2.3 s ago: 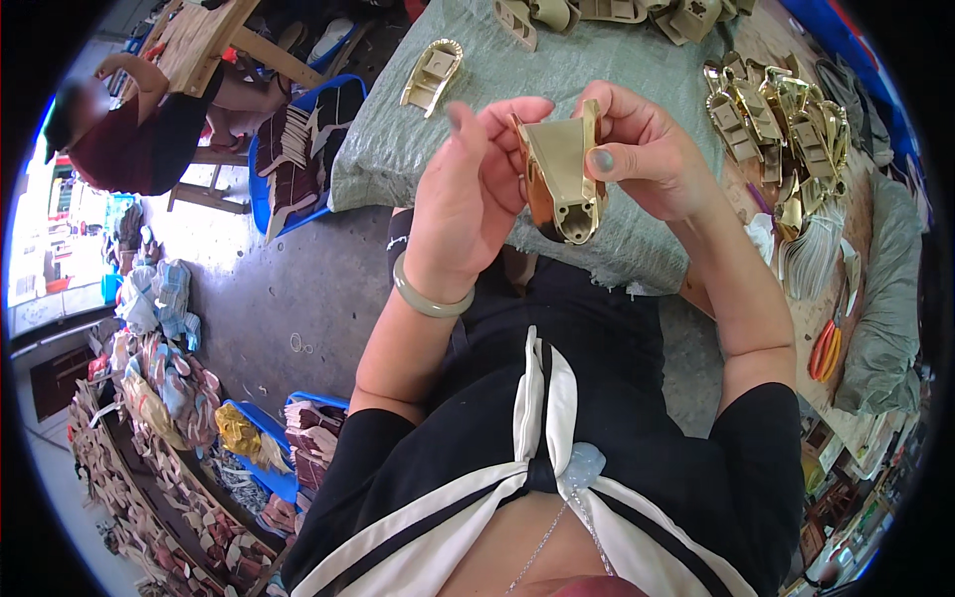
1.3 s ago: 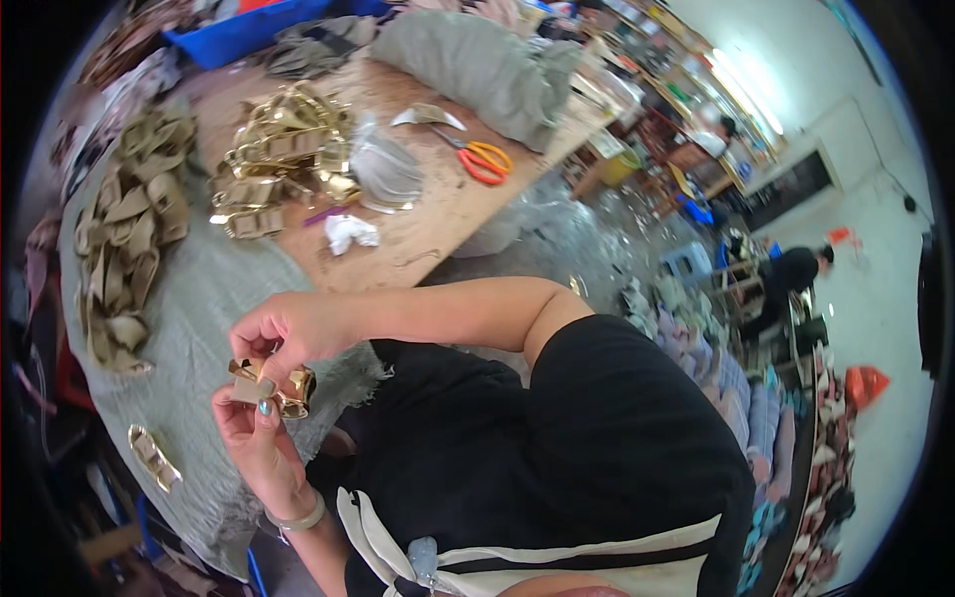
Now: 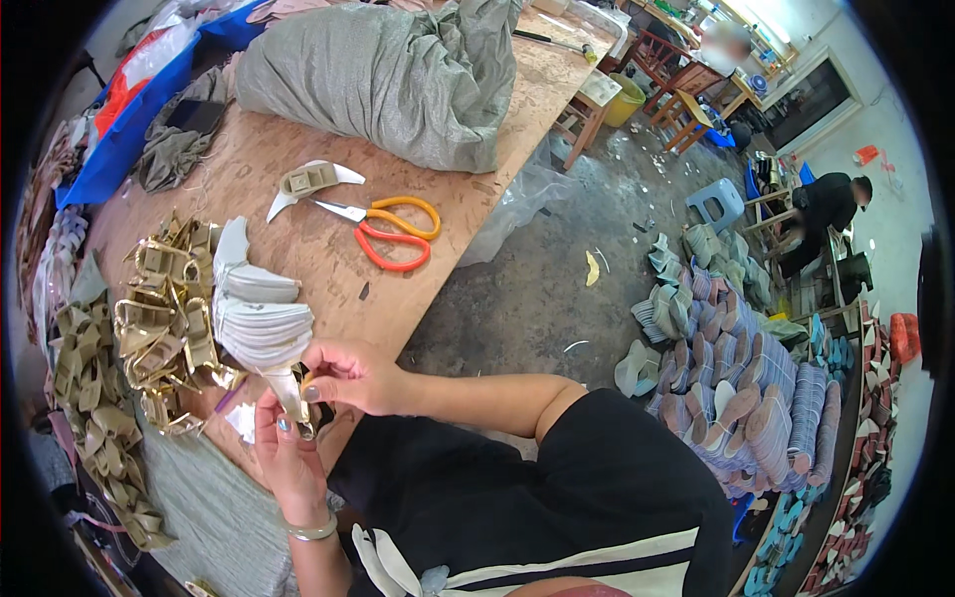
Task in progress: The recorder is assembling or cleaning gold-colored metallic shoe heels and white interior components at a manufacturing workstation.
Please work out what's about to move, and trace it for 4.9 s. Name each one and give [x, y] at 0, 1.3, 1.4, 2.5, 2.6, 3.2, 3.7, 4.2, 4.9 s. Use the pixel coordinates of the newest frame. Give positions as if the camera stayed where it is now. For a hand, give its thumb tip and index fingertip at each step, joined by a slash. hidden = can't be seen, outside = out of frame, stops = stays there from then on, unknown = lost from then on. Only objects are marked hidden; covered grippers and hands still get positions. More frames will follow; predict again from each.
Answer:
gold shoe heel with tan insert: [293, 398] [242, 538] [245, 541] [348, 506] [351, 501] [348, 518] [340, 509] [365, 529] [361, 541]
left hand: [281, 419]/[277, 387] [253, 582]/[219, 510] [252, 582]/[222, 515] [340, 546]/[298, 484] [349, 540]/[313, 480] [373, 519]/[336, 487] [352, 510]/[327, 484] [365, 529]/[370, 512] [366, 545]/[374, 525]
right hand: [309, 393]/[306, 385] [245, 537]/[250, 526] [252, 540]/[256, 530] [361, 503]/[362, 490] [370, 501]/[371, 489] [370, 524]/[370, 520] [360, 529]/[362, 521] [360, 551]/[335, 525] [357, 559]/[345, 547]

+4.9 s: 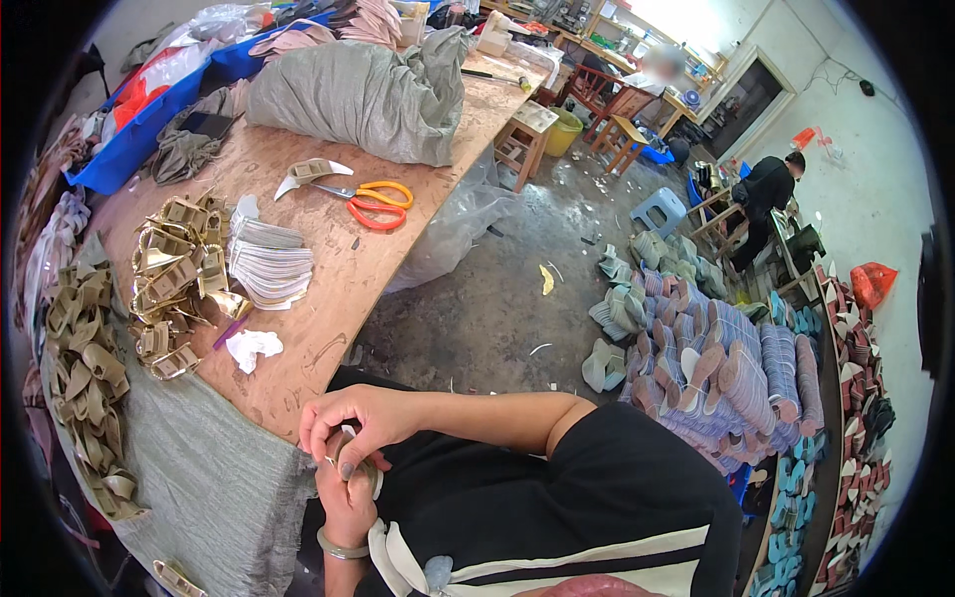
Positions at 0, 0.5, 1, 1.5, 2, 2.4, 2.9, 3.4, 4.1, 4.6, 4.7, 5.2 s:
gold shoe heel with tan insert: [352, 460] [357, 463] [362, 466] [365, 471] [359, 474] [302, 461] [306, 456] [321, 450] [331, 439] [324, 436] stops
left hand: [358, 466]/[365, 446] [363, 472]/[368, 444] [356, 461]/[375, 459] [362, 462]/[377, 458] [339, 461]/[373, 456] [281, 464]/[294, 439] [282, 460]/[281, 437] [292, 448]/[287, 413] [326, 435]/[284, 406] [316, 425]/[282, 403] [315, 426]/[276, 400] [318, 421]/[289, 399]
right hand: [348, 476]/[336, 465] [351, 482]/[345, 472] [340, 464]/[338, 463] [335, 464]/[339, 463] [327, 461]/[328, 459] [330, 478]/[321, 441] [318, 436]/[313, 428] [306, 425]/[303, 421] [319, 415]/[311, 411] [317, 412]/[304, 405] [316, 414]/[302, 405] [325, 413]/[323, 407]

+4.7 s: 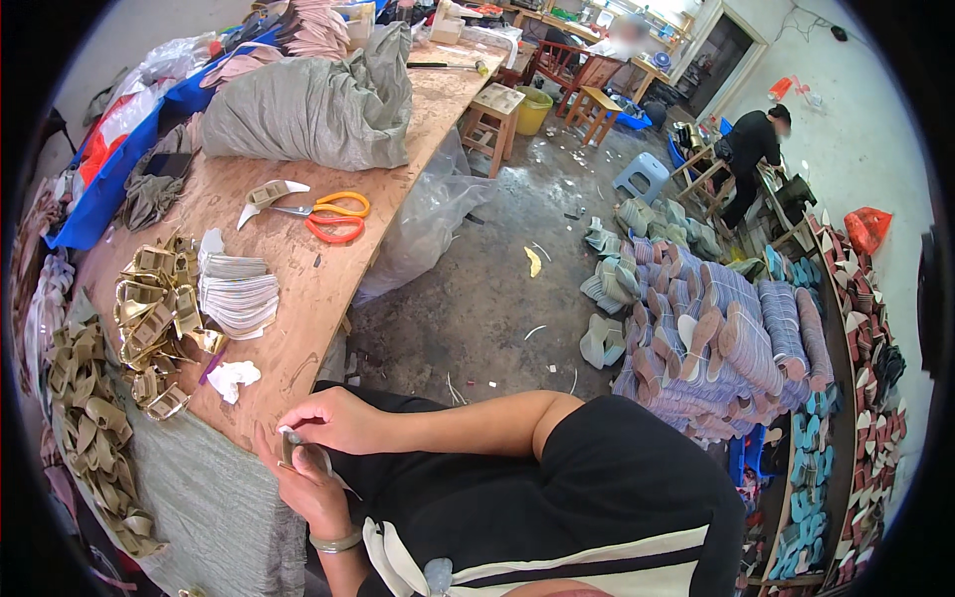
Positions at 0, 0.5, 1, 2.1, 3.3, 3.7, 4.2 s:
gold shoe heel with tan insert: [306, 454] [310, 450] [318, 481] [335, 498] [347, 501] [314, 493] [332, 469]
left hand: [295, 447]/[260, 426] [301, 442]/[274, 423] [283, 475]/[278, 425] [348, 481]/[301, 445] [302, 499]/[299, 468] [275, 503]/[306, 480] [328, 481]/[292, 454]
right hand: [298, 435]/[284, 428] [308, 432]/[305, 426] [316, 450]/[303, 453] [324, 481]/[326, 474] [312, 486]/[308, 498] [325, 488]/[305, 464] [331, 440]/[306, 435]

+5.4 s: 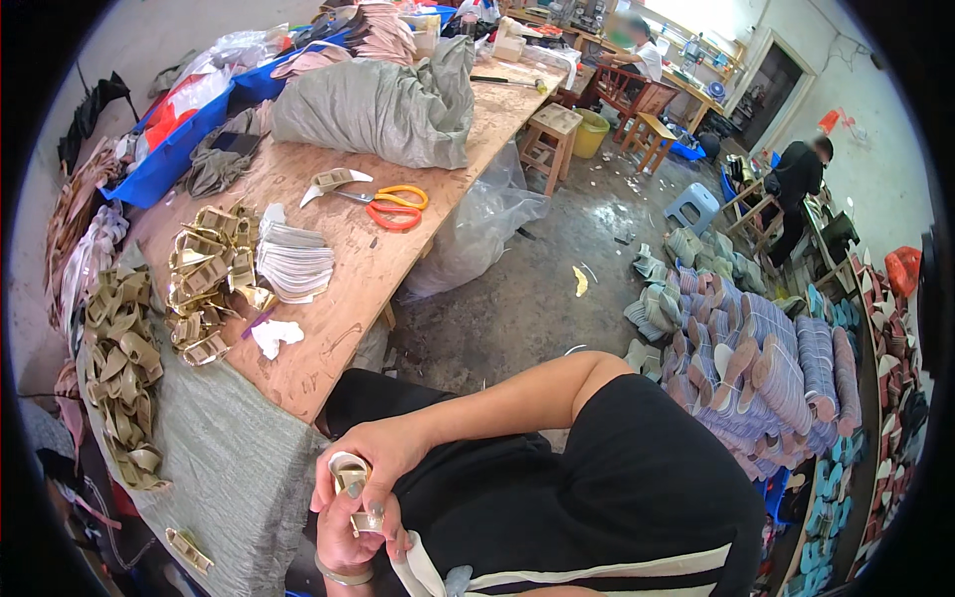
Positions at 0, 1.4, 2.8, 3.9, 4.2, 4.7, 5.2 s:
gold shoe heel with tan insert: [357, 491] [340, 458] [321, 454] [294, 406] [293, 398] [318, 438] [296, 437]
left hand: [339, 486]/[371, 505] [306, 436]/[344, 450] [286, 437]/[322, 433] [248, 403]/[296, 383] [252, 387]/[295, 375] [284, 418]/[311, 402] [253, 426]/[296, 407]
right hand: [374, 516]/[328, 503] [347, 467]/[319, 435] [306, 422]/[287, 440] [291, 379]/[276, 380] [295, 381]/[272, 373] [299, 408]/[294, 421] [303, 426]/[263, 413]

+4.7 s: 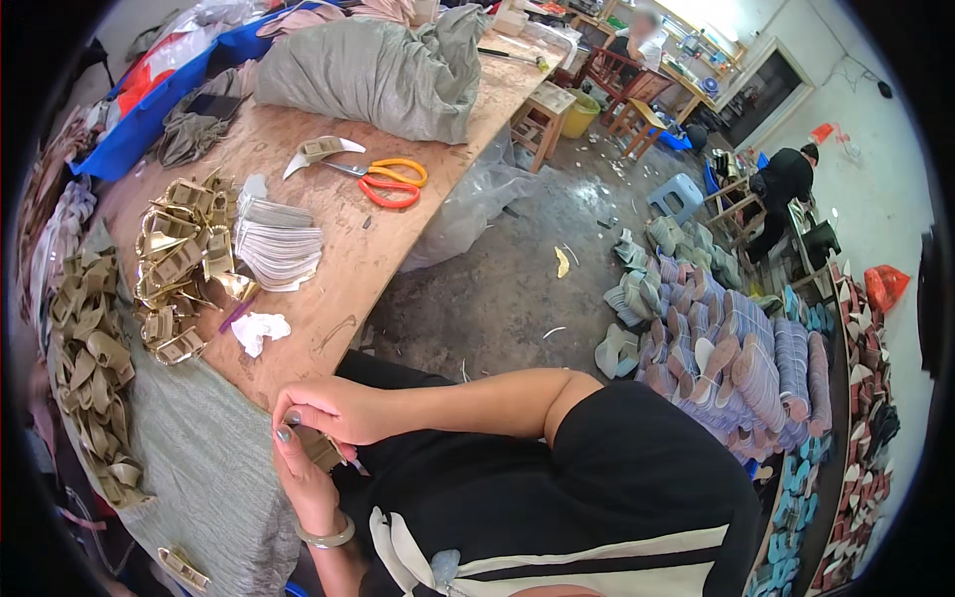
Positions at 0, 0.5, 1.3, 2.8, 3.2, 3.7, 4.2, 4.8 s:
gold shoe heel with tan insert: [315, 446] [292, 449] [313, 423] [315, 477] [326, 431] [318, 391] [228, 448] [178, 540]
left hand: [277, 427]/[302, 403] [242, 438]/[287, 412] [259, 426]/[332, 395] [247, 481]/[292, 446] [293, 461]/[308, 424] [321, 482]/[332, 460] outside unknown
right hand: [294, 416]/[288, 430] [301, 439]/[255, 425] [302, 379]/[286, 382] [334, 492]/[340, 531] [344, 426]/[356, 433] [343, 397]/[352, 424] [269, 454]/[284, 469] [145, 550]/[150, 536]

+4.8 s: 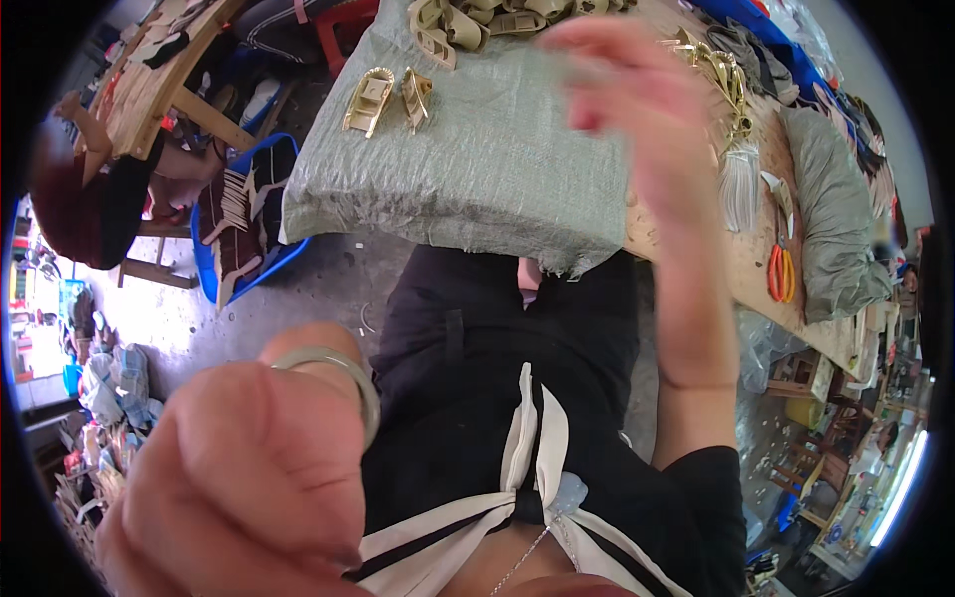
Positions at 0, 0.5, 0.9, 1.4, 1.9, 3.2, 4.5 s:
bunch of white curved pieces: [740, 182] [740, 182] [740, 182] [740, 182] [740, 182] [741, 189] [767, 205]
right hand: [578, 55]/[550, 62] [887, 426]/[897, 402] [889, 471]/[898, 452] unknown

